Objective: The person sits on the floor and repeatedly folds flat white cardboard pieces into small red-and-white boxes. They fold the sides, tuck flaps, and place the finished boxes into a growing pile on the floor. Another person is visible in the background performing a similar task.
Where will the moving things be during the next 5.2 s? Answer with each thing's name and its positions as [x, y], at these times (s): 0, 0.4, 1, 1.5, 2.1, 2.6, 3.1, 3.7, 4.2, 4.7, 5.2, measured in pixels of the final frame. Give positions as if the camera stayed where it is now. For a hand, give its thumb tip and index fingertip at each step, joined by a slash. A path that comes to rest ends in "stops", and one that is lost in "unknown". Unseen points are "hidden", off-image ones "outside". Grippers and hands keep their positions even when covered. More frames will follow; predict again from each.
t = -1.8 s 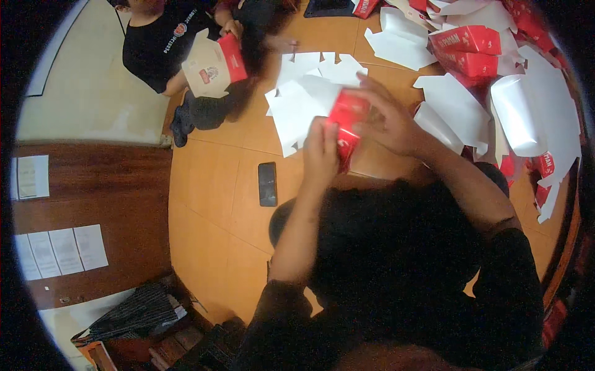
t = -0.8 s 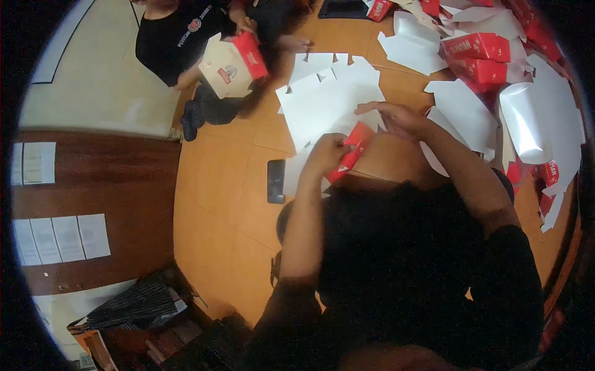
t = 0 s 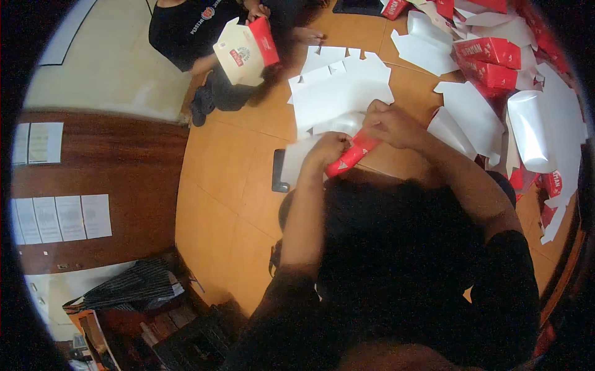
red-and-white cardboard box: [342, 148] [349, 150] [351, 90] [358, 99] [359, 86] [350, 110] [395, 266] [387, 246] [384, 239] [429, 117] [466, 128]
left hand: [350, 146]/[352, 147] [346, 134]/[350, 132] [325, 104]/[326, 99] [348, 113]/[343, 104] [361, 116]/[350, 98] [317, 124]/[310, 110] [369, 271]/[375, 259] [349, 248]/[351, 241] [348, 239]/[356, 239] [381, 140]/[367, 118] [448, 147]/[444, 118]
right hand: [372, 131]/[372, 127] [373, 132]/[373, 125] [394, 93]/[397, 85] [390, 108]/[395, 103] [388, 108]/[390, 105] [397, 121]/[404, 100] [423, 245]/[408, 237] [422, 243]/[416, 244] [424, 240]/[419, 238] [471, 140]/[456, 133] [509, 137]/[523, 126]

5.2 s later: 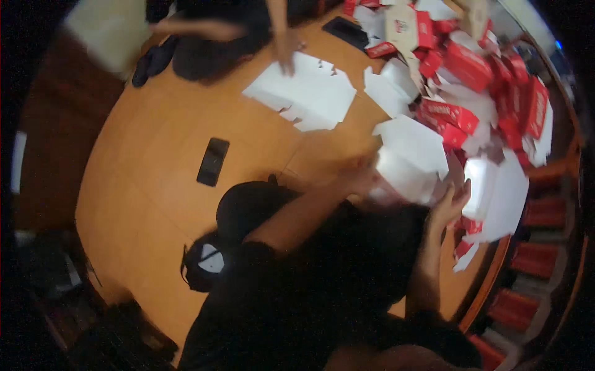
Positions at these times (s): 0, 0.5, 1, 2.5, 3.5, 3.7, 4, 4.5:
red-and-white cardboard box: [409, 165] [398, 142] [404, 139] [413, 143] [405, 159] stops
red-and-white cardboard box: hidden hidden [290, 94] [291, 89] [295, 73] [293, 68] stops
left hand: [390, 177]/[393, 153] [395, 171]/[400, 164] [399, 162]/[403, 151] [396, 173]/[397, 168] [349, 88]/[356, 101] [347, 87]/[359, 99] [344, 87]/[360, 97] [343, 88]/[364, 93]
right hand: [450, 180]/[462, 175] [318, 158]/[320, 154] [307, 135]/[303, 122] [312, 106]/[315, 104] [357, 101]/[351, 91] [360, 100]/[352, 89] [363, 102]/[355, 90] [366, 102]/[356, 87]

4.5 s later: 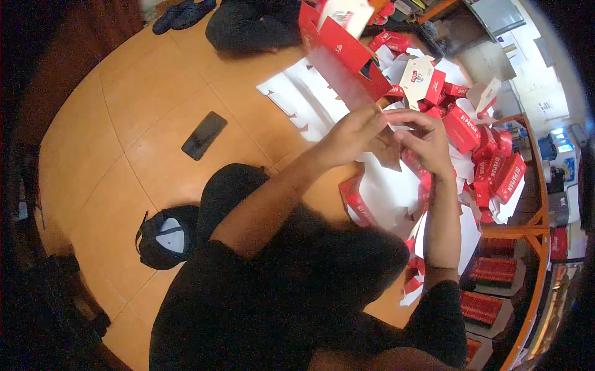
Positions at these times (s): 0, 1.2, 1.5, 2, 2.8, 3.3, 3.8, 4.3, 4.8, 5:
red-and-white cardboard box: [351, 79] [250, 167] [265, 164] [268, 159] [265, 174] [268, 180] [260, 185] [311, 150] [315, 162] [312, 162]
left hand: [382, 115]/[390, 126] [263, 182]/[262, 171] [273, 178]/[270, 183] [271, 188]/[276, 188] [282, 195]/[286, 194] [287, 198]/[291, 199] [281, 184]/[287, 182] [281, 204]/[278, 180] [283, 192]/[281, 185] [284, 208]/[282, 200]
right hand: [394, 133]/[390, 118] [320, 165]/[332, 145] [321, 171]/[337, 149] [307, 186]/[310, 177] [307, 201]/[308, 196] [304, 205]/[309, 203] [303, 206]/[301, 180] [321, 167]/[323, 166] [327, 187]/[326, 184] [327, 184]/[325, 181]

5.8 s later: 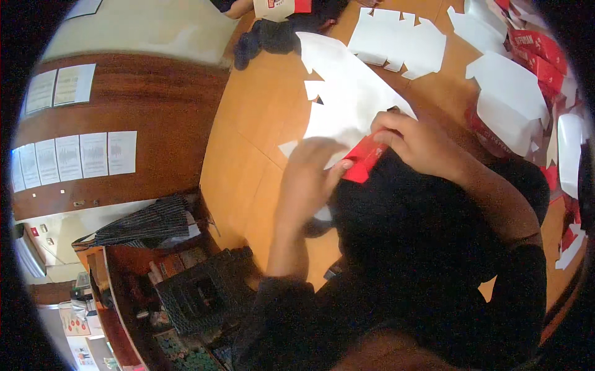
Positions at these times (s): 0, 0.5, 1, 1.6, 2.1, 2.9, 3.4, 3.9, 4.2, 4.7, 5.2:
red-and-white cardboard box: [351, 111] [313, 116] [332, 150] [313, 140] [313, 140] [331, 115] [341, 112] [357, 104] [344, 87] [385, 88] [423, 178]
left hand: [353, 156]/[347, 146] [323, 97]/[339, 92] [353, 195]/[350, 175] [331, 155]/[334, 165] [345, 153]/[347, 155] [278, 152]/[267, 131] [329, 129]/[324, 119] [355, 139]/[351, 126] [346, 130]/[307, 115] [344, 122]/[338, 103] [357, 145]/[364, 136]
right hand: [379, 143]/[381, 140] [363, 193]/[376, 109] [383, 116]/[365, 106] [375, 123]/[377, 120] [372, 137]/[375, 133] [379, 123]/[379, 116] [381, 132]/[385, 127] [380, 133]/[383, 129] [368, 157]/[363, 137] [413, 66]/[418, 57] [451, 115]/[437, 110]

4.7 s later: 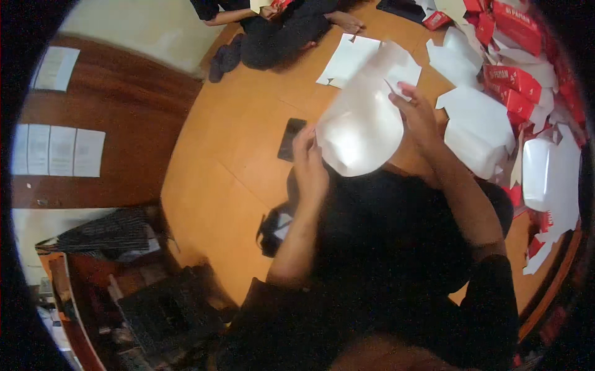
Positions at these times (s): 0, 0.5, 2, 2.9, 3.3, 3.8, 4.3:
red-and-white cardboard box: [363, 116] [389, 202] [387, 246] [425, 197] [408, 210] [407, 202] [400, 195]
left hand: [320, 146]/[316, 127] [334, 169]/[342, 161] [355, 232]/[362, 235] [383, 189]/[392, 171] [392, 184]/[397, 165] [394, 166]/[398, 167] [397, 189]/[388, 178]
right hand: [392, 97]/[397, 89] [423, 145]/[409, 139] [438, 247]/[435, 242] [456, 191]/[451, 181] [429, 197]/[431, 199] [428, 220]/[424, 218] [427, 208]/[434, 205]

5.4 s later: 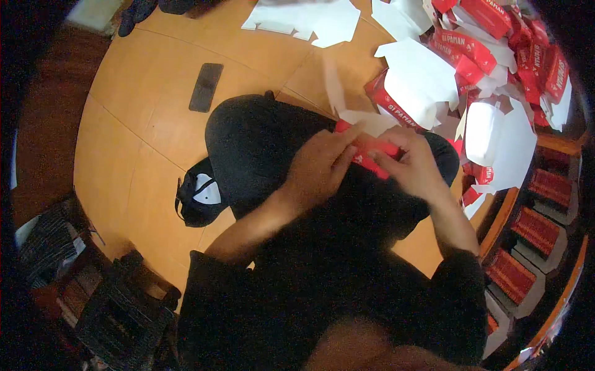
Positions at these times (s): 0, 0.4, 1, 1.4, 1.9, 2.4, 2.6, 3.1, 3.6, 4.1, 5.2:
red-and-white cardboard box: [364, 137] [345, 122] [350, 191] [345, 199] [371, 153] [501, 133] [499, 125] stops
red-and-white cardboard box: [305, 19] [305, 19] [305, 19] [305, 19] [305, 19] [305, 19] [305, 19] [305, 19] outside outside [424, 69]
left hand: [352, 153]/[352, 135] [321, 148]/[313, 139] [320, 189]/[314, 182] [300, 182]/[304, 181] [312, 142]/[316, 132] outside outside outside outside outside [338, 61]/[338, 66]
right hand: [372, 156]/[376, 151] [348, 182]/[351, 159] [402, 181]/[390, 175] [391, 195]/[388, 187] [408, 166]/[404, 153] [503, 160]/[494, 153] [466, 157]/[470, 153] [315, 58]/[315, 52] [308, 42]/[300, 35] [321, 4]/[317, 2] [377, 50]/[377, 47]

